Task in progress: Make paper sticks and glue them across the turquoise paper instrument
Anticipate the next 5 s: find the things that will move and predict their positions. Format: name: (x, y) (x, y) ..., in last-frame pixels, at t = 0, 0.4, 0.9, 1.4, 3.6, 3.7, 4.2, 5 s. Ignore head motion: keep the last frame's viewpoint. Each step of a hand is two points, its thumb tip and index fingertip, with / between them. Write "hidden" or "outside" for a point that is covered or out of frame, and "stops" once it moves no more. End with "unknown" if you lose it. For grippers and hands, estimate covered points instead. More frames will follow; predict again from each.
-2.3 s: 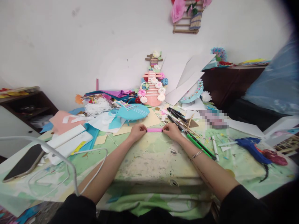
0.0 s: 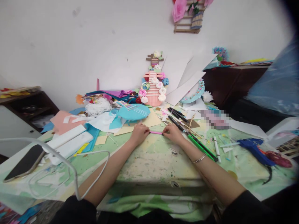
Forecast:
pink paper strip rolled into a stick: (156, 133) (156, 133) (155, 132) (154, 133) (153, 145) (153, 144) (153, 143) (152, 140)
blue hot glue gun: (254, 148) (254, 148) (254, 148) (254, 148) hidden (251, 140) (232, 138) (164, 132)
left hand: (149, 132)/(149, 133) (149, 131)/(148, 131) (148, 131)/(144, 132) (148, 132)/(145, 132) (153, 140)/(152, 141) (153, 141)/(152, 140) (154, 143)/(152, 140) (155, 150)/(152, 129)

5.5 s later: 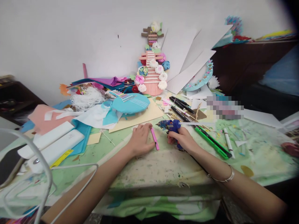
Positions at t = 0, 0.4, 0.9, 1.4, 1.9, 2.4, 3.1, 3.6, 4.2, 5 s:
blue hot glue gun: (172, 128) (173, 127) (174, 127) (171, 129) (167, 129) (167, 129) (167, 130) (167, 130) (172, 138) (178, 148)
left hand: (154, 142)/(154, 129) (158, 145)/(156, 133) (158, 145)/(155, 132) (157, 144)/(154, 123) (157, 145)/(153, 122) (157, 145)/(153, 124) (157, 144)/(154, 124) (158, 145)/(155, 124) (158, 144)/(155, 126) (158, 144)/(154, 133)
right hand: (169, 134)/(169, 139) (170, 134)/(169, 138) (170, 134)/(169, 137) (169, 135)/(170, 140) (166, 135)/(170, 139) (166, 136)/(171, 140) (167, 137)/(171, 141) (166, 136)/(170, 140) (172, 146)/(178, 150) (179, 158)/(185, 161)

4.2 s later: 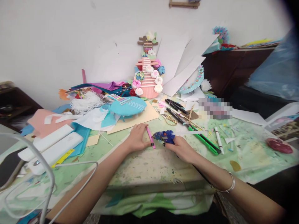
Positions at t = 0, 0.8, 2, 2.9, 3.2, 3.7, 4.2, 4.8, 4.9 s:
blue hot glue gun: (166, 137) (171, 146) (174, 148) (191, 145) (190, 144) (190, 144) (190, 143) (217, 144) (239, 134)
left hand: (154, 144)/(150, 127) (153, 143)/(150, 133) (152, 141)/(151, 133) (152, 142)/(152, 133) (151, 141)/(152, 134) (155, 147)/(152, 133) (155, 144)/(153, 134) (153, 138)/(149, 132) (154, 137)/(147, 136)
right hand: (166, 144)/(172, 148) (172, 154)/(178, 158) (174, 156)/(176, 159) (185, 149)/(182, 152) (184, 149)/(181, 152) (184, 149)/(181, 151) (185, 149)/(182, 152) (207, 149)/(204, 147) (232, 143)/(236, 138)

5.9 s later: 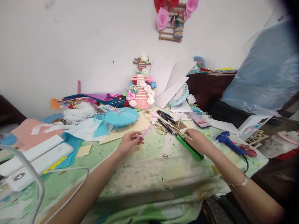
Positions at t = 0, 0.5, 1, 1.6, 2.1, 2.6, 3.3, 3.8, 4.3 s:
pink paper strip rolled into a stick: (145, 132) (148, 131) (150, 132) (153, 134) (154, 136) (153, 137) (152, 142) (147, 133) (146, 131)
left hand: (143, 137)/(142, 135) (150, 131)/(150, 131) (152, 135)/(152, 137) (155, 140)/(153, 143) (156, 141)/(156, 143) (156, 142)/(155, 144) (155, 140)/(156, 140) (150, 135)/(149, 135) (147, 132)/(148, 134)
right hand: (186, 137)/(185, 136) (150, 127)/(147, 128) (151, 135)/(148, 132) (154, 129)/(151, 130) (154, 128)/(153, 130) (156, 126)/(153, 128) (156, 127)/(154, 128) (163, 128)/(160, 129) (160, 130)/(161, 128)

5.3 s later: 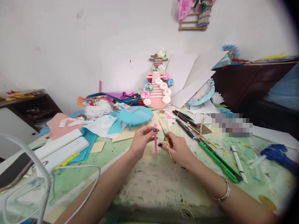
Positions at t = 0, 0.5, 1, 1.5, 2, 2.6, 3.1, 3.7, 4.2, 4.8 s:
pink paper strip rolled into a stick: (156, 139) (157, 131) (157, 130) (157, 130) (153, 140) (156, 131) (157, 132) (156, 131) (151, 139) (155, 130)
gold-handled scissors: (166, 138) (164, 143) (164, 143) (164, 142) (170, 139) (170, 138) (169, 139) (169, 141) (172, 136) (176, 134)
left hand: (158, 129)/(158, 130) (161, 133)/(160, 132) (161, 133)/(159, 132) (161, 133)/(159, 133) (159, 131)/(156, 130) (159, 133)/(159, 131) (159, 134)/(160, 132) (158, 134)/(158, 132) (155, 128)/(154, 127) (151, 125)/(147, 124)
right hand: (159, 142)/(165, 143) (154, 148)/(163, 144) (154, 147)/(164, 145) (156, 147)/(164, 146) (161, 144)/(170, 144) (161, 146)/(171, 143) (160, 146)/(170, 144) (161, 145)/(170, 149) (165, 138)/(170, 142) (169, 139)/(169, 135)

